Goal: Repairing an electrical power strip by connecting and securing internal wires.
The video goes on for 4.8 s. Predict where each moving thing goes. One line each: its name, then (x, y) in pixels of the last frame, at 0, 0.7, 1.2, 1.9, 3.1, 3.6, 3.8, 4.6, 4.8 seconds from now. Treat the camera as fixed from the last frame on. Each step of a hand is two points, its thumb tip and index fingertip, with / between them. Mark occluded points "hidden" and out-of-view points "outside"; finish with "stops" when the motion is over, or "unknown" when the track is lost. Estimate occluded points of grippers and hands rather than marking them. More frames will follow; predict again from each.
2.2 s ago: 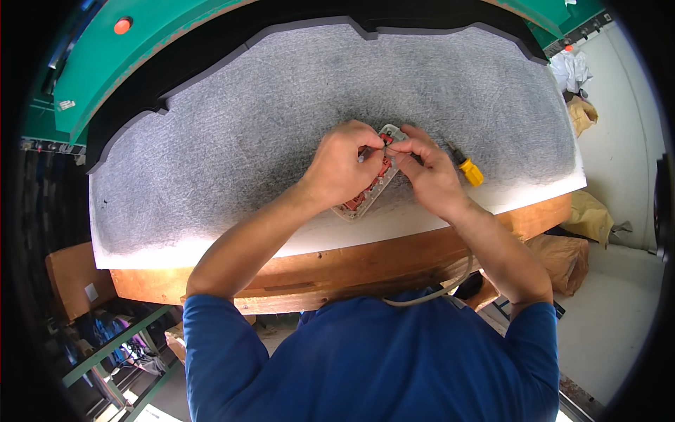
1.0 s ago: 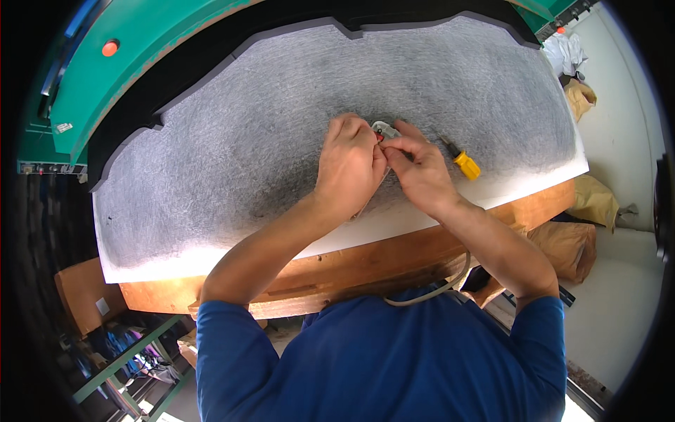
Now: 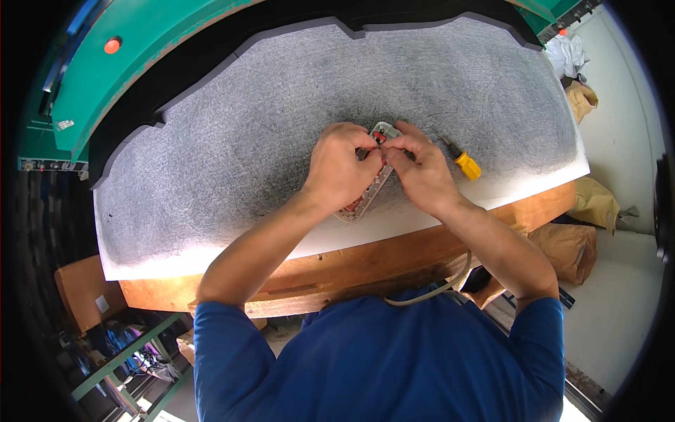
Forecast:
right hand: (390, 152)/(382, 146) (388, 153)/(382, 147) (388, 153)/(381, 146) (391, 155)/(384, 147) (403, 143)/(401, 136) (405, 111)/(410, 129) (410, 112)/(412, 130) stops

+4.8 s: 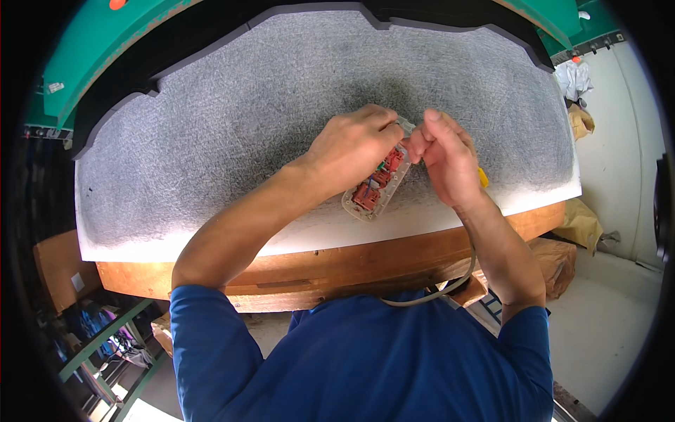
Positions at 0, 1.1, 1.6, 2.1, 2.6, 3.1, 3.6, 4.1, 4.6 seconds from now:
opened white power strip with cord: (383, 171) (384, 171) (402, 139) (398, 153) (380, 162) (383, 166) (410, 150) (388, 160) (407, 157)
left hand: (386, 142)/(393, 133) (389, 146)/(386, 136) (396, 143)/(397, 137) (394, 152)/(393, 144) (390, 141)/(389, 138) (398, 143)/(392, 136) (402, 151)/(404, 150) (404, 137)/(395, 133) (401, 143)/(397, 139)
right hand: (432, 112)/(431, 137) (409, 145)/(416, 135) (413, 136)/(416, 124) (413, 135)/(416, 127) (415, 138)/(419, 132) (414, 138)/(419, 132) (418, 139)/(420, 124) stops

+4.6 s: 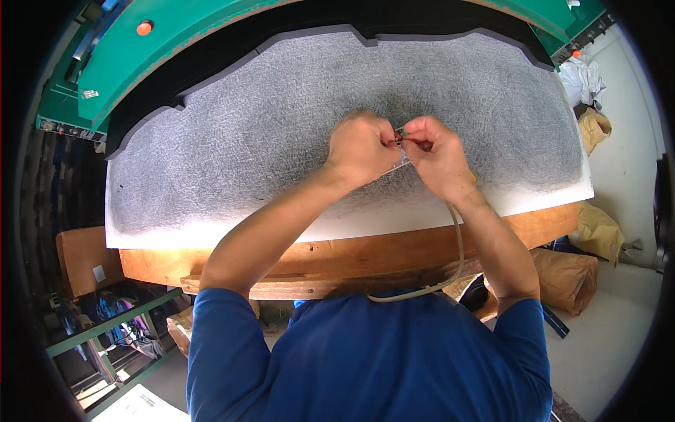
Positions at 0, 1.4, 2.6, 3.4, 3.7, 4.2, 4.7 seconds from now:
opened white power strip with cord: (397, 160) (387, 168) (384, 166) (399, 157) (377, 158) (379, 167) (375, 165)
piece of green electrical tape: hidden hidden hidden outside (431, 68) (399, 146) (391, 146)
left hand: (390, 147)/(385, 144) (393, 153)/(392, 147) (388, 153)/(383, 147) (399, 154)/(384, 155) (380, 134)/(377, 130) (391, 143)/(390, 143) (385, 139)/(384, 138)
right hand: (407, 143)/(407, 131) (413, 164)/(415, 139) (507, 18)/(507, 15) outside (443, 77)/(446, 70) (405, 149)/(405, 144) (408, 150)/(408, 146)

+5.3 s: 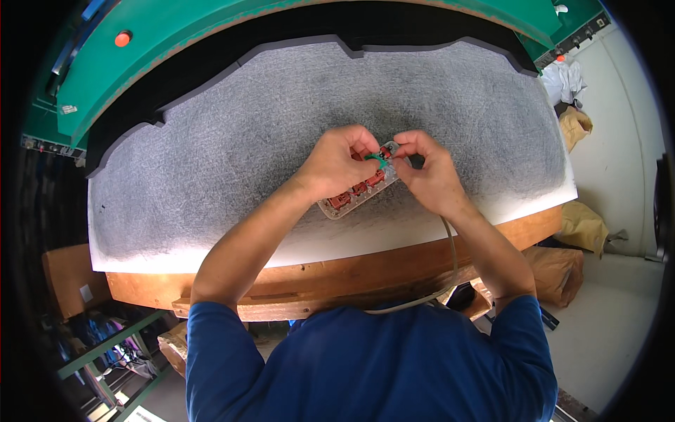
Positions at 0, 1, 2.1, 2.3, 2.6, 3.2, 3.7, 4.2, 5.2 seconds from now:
opened white power strip with cord: (364, 183) (365, 185) (367, 184) (372, 183) (378, 176) (379, 170) (379, 173) (369, 182) (365, 182)
left hand: (378, 165)/(376, 155) (376, 165)/(373, 157) (371, 158)/(362, 155) (371, 159)/(370, 154) (372, 160)/(369, 156) (373, 164)/(371, 159) stops
right hand: (398, 162)/(399, 143) (387, 181)/(383, 171) (385, 188)/(378, 167) (385, 189)/(378, 166) (383, 192)/(376, 164) (398, 164)/(403, 155) (395, 164)/(393, 153) (387, 168)/(379, 151) (385, 160)/(385, 148)

